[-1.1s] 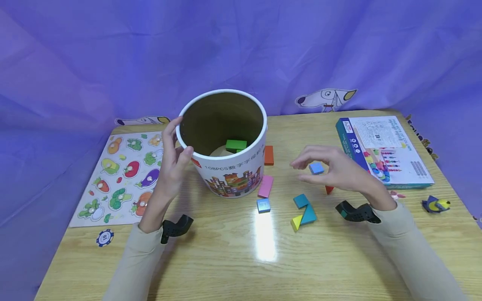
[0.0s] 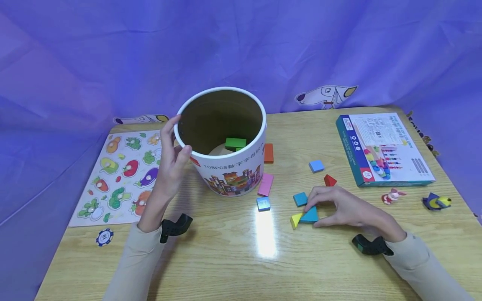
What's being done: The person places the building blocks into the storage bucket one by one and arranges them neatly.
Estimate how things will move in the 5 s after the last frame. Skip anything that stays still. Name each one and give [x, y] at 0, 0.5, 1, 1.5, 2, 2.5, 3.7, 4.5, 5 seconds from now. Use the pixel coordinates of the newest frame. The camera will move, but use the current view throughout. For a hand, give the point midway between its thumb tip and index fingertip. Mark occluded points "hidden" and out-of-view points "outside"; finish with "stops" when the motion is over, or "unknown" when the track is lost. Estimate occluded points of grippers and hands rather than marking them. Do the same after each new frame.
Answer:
teal triangular block: [310, 215] [310, 185] [269, 117] [217, 118] [217, 120] [217, 122] [242, 143] stops
right hand: [307, 219] [309, 189] [272, 121] [218, 121] [217, 124] [217, 124] [285, 182] [294, 221] [292, 227]

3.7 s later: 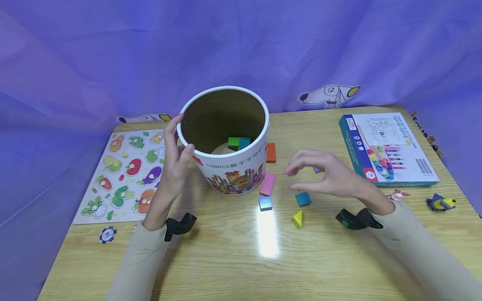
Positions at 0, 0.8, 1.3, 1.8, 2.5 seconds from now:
small yellow triangular block: [297, 218] [298, 219] [300, 225] [303, 191] [234, 116]
right hand: [287, 182] [296, 221] [294, 227] [298, 192] [231, 117]

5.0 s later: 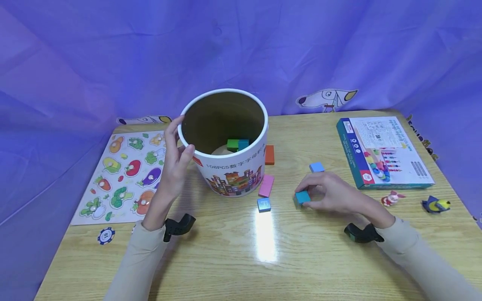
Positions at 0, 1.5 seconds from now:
teal square block: [303, 197] [230, 125]
right hand: [297, 198] [226, 117]

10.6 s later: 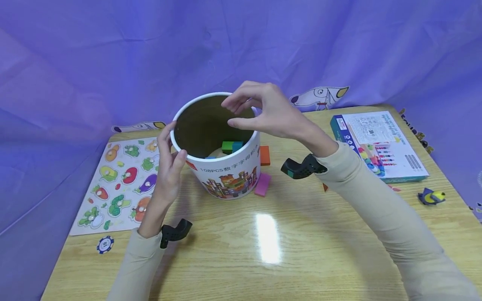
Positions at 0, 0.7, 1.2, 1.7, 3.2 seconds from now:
red triangular block: [325, 187] [325, 187] [324, 181] [323, 184] [218, 108]
right hand: [226, 116] [296, 148] [323, 177] [319, 184] [223, 113]

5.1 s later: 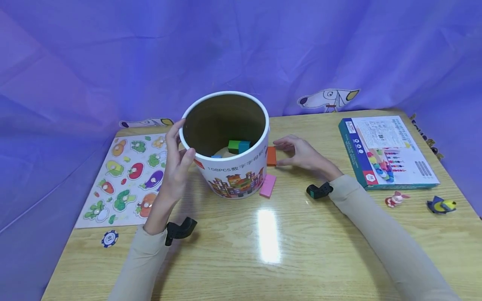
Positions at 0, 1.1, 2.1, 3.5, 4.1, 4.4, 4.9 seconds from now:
orange rectangular block: [271, 156] [299, 118] [221, 126] [227, 153] stops
pink rectangular block: [267, 186] [267, 186] [267, 186] [267, 186] [267, 186] [267, 187] [284, 175]
right hand: [273, 153] [295, 120] [219, 129] [286, 140] [266, 187] [264, 186] [281, 175]

